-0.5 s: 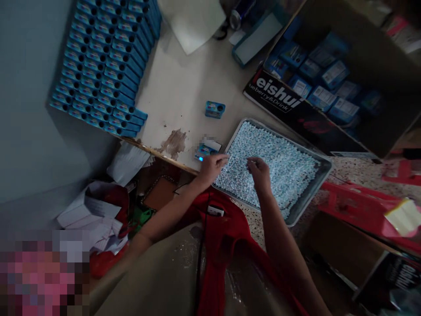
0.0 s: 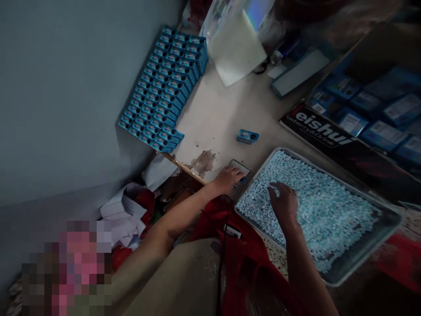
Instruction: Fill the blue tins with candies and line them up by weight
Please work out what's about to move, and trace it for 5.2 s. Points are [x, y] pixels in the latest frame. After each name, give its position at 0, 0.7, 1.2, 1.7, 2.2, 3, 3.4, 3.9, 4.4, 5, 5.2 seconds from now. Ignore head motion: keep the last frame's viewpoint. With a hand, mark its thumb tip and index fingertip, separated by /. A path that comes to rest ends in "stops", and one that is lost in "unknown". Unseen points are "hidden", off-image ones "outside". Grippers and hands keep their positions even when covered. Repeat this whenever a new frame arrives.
blue candy tin: [236, 176] [177, 126] [178, 123] stops
blue candy tin: [247, 137] [247, 137] [251, 131] [258, 160] [299, 192] [256, 175] [235, 173] [238, 172] stops
left hand: [236, 178]/[244, 176] [178, 122]/[178, 123] [247, 140]/[253, 131] [254, 164]/[261, 157] [292, 194]/[304, 190] [250, 177]/[260, 172] [228, 174]/[238, 169] [209, 173]/[209, 162] [208, 180]/[210, 172] [216, 178]/[219, 167] [220, 176]/[224, 165]
right hand: [271, 188]/[269, 186] [263, 178]/[264, 175] [277, 186]/[278, 188] [341, 210]/[324, 218] [384, 210]/[354, 213] [319, 210]/[320, 217] [299, 202]/[302, 207] [272, 199]/[275, 199] [260, 190]/[261, 190] [262, 190]/[263, 190] [271, 193]/[273, 192]

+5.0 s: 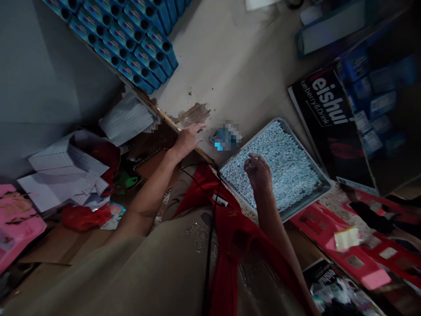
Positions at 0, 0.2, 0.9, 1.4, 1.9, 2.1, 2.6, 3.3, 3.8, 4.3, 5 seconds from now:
blue candy tin: [226, 137] [226, 137] [226, 137] [227, 136] [228, 140] [241, 154] [235, 144] [229, 137] stops
left hand: [200, 140]/[207, 128] [206, 139]/[213, 126] [213, 136]/[221, 123] [220, 143]/[229, 127] [223, 141]/[230, 136] [237, 150]/[246, 151] [232, 146]/[236, 138] [200, 136]/[199, 121] [189, 138]/[187, 128] [193, 138]/[193, 127] [222, 133]/[222, 131]
right hand: [250, 157]/[251, 157] [257, 160]/[259, 159] [239, 142]/[240, 142] [246, 153]/[246, 152] [250, 152]/[245, 154] [255, 147]/[246, 148] [250, 155]/[251, 154] [241, 138]/[243, 146] [243, 142]/[244, 142] [236, 145]/[235, 140] [240, 144]/[241, 141]

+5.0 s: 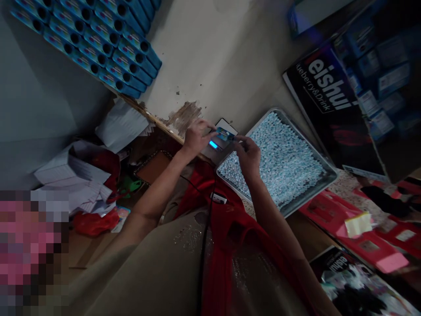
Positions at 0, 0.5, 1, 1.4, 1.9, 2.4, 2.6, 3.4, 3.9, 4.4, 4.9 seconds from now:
blue candy tin: [224, 134] [227, 137] [223, 135] [223, 135] [223, 135] [231, 140] [233, 132] [235, 119] [175, 45] [165, 28] [153, 10]
left hand: [215, 133]/[214, 130] [234, 139]/[230, 137] [189, 107]/[184, 109] [186, 118]/[180, 117] [218, 137]/[220, 124] [229, 144]/[237, 143] [230, 145]/[239, 144] [224, 125]/[229, 122] [178, 64]/[175, 45] unknown
right hand: [234, 143]/[235, 139] [249, 158]/[251, 156] [244, 148]/[246, 150] [248, 147]/[249, 150] [247, 154]/[253, 150] [248, 138]/[243, 144] [245, 142]/[244, 141] [241, 123]/[240, 124] [266, 153]/[266, 155] [253, 154]/[249, 154] [203, 158]/[200, 145]

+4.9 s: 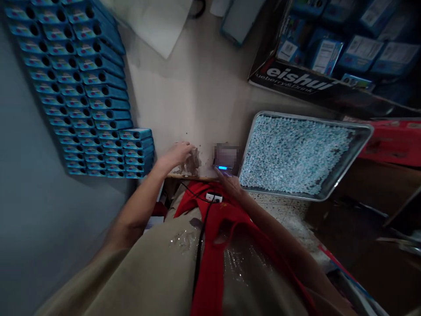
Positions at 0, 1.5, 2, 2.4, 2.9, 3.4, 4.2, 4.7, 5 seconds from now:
blue candy tin: hidden [311, 53] outside [405, 34] [317, 118] [281, 157] [286, 125] [291, 140] [277, 140]
blue candy tin: hidden hidden outside [390, 92] [308, 129] [276, 165] [280, 133] [287, 150] [272, 150]
left hand: [188, 154]/[193, 151] [301, 67]/[316, 40] outside outside/[383, 23] [302, 153]/[320, 98] [270, 159]/[285, 152] [285, 148]/[282, 121] [288, 160]/[287, 134] [273, 156]/[275, 134]

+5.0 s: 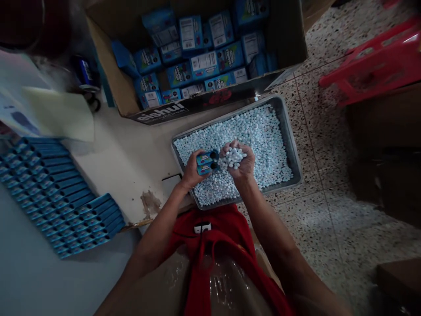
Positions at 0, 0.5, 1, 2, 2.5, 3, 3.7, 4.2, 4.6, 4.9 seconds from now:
blue candy tin: [207, 158] [211, 162] [199, 153] [204, 158] [204, 157] [194, 158] [200, 164] [201, 159] [196, 153] [193, 153]
blue candy tin: [209, 168] [212, 170] [201, 162] [205, 168] [205, 166] [196, 167] [201, 173] [203, 168] [199, 163] [196, 162]
left hand: [212, 173]/[203, 153] [209, 170]/[212, 156] [205, 166]/[197, 148] [200, 169]/[204, 154] [203, 169]/[202, 151] [194, 170]/[190, 153] [203, 174]/[199, 158] [202, 168]/[199, 157] [205, 164]/[192, 149] [206, 171]/[191, 149]
right hand: [239, 143]/[235, 148] [245, 148]/[223, 155] [254, 166]/[246, 156] [240, 150]/[217, 149] [240, 149]/[220, 154] [206, 146]/[213, 135] [238, 152]/[227, 164] [223, 163]/[207, 170] [235, 161]/[228, 162] [223, 157]/[224, 157]

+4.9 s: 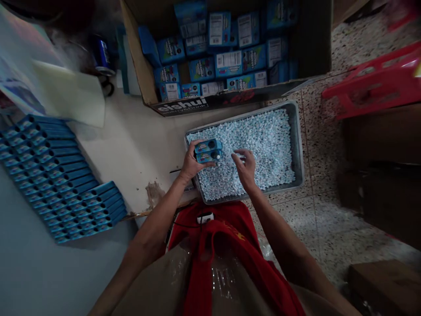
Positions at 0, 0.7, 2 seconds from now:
left hand: [218, 166]/[205, 143] [206, 166]/[198, 148] unknown
right hand: [236, 153]/[236, 154] [235, 140]/[235, 147] [239, 103]/[245, 106]

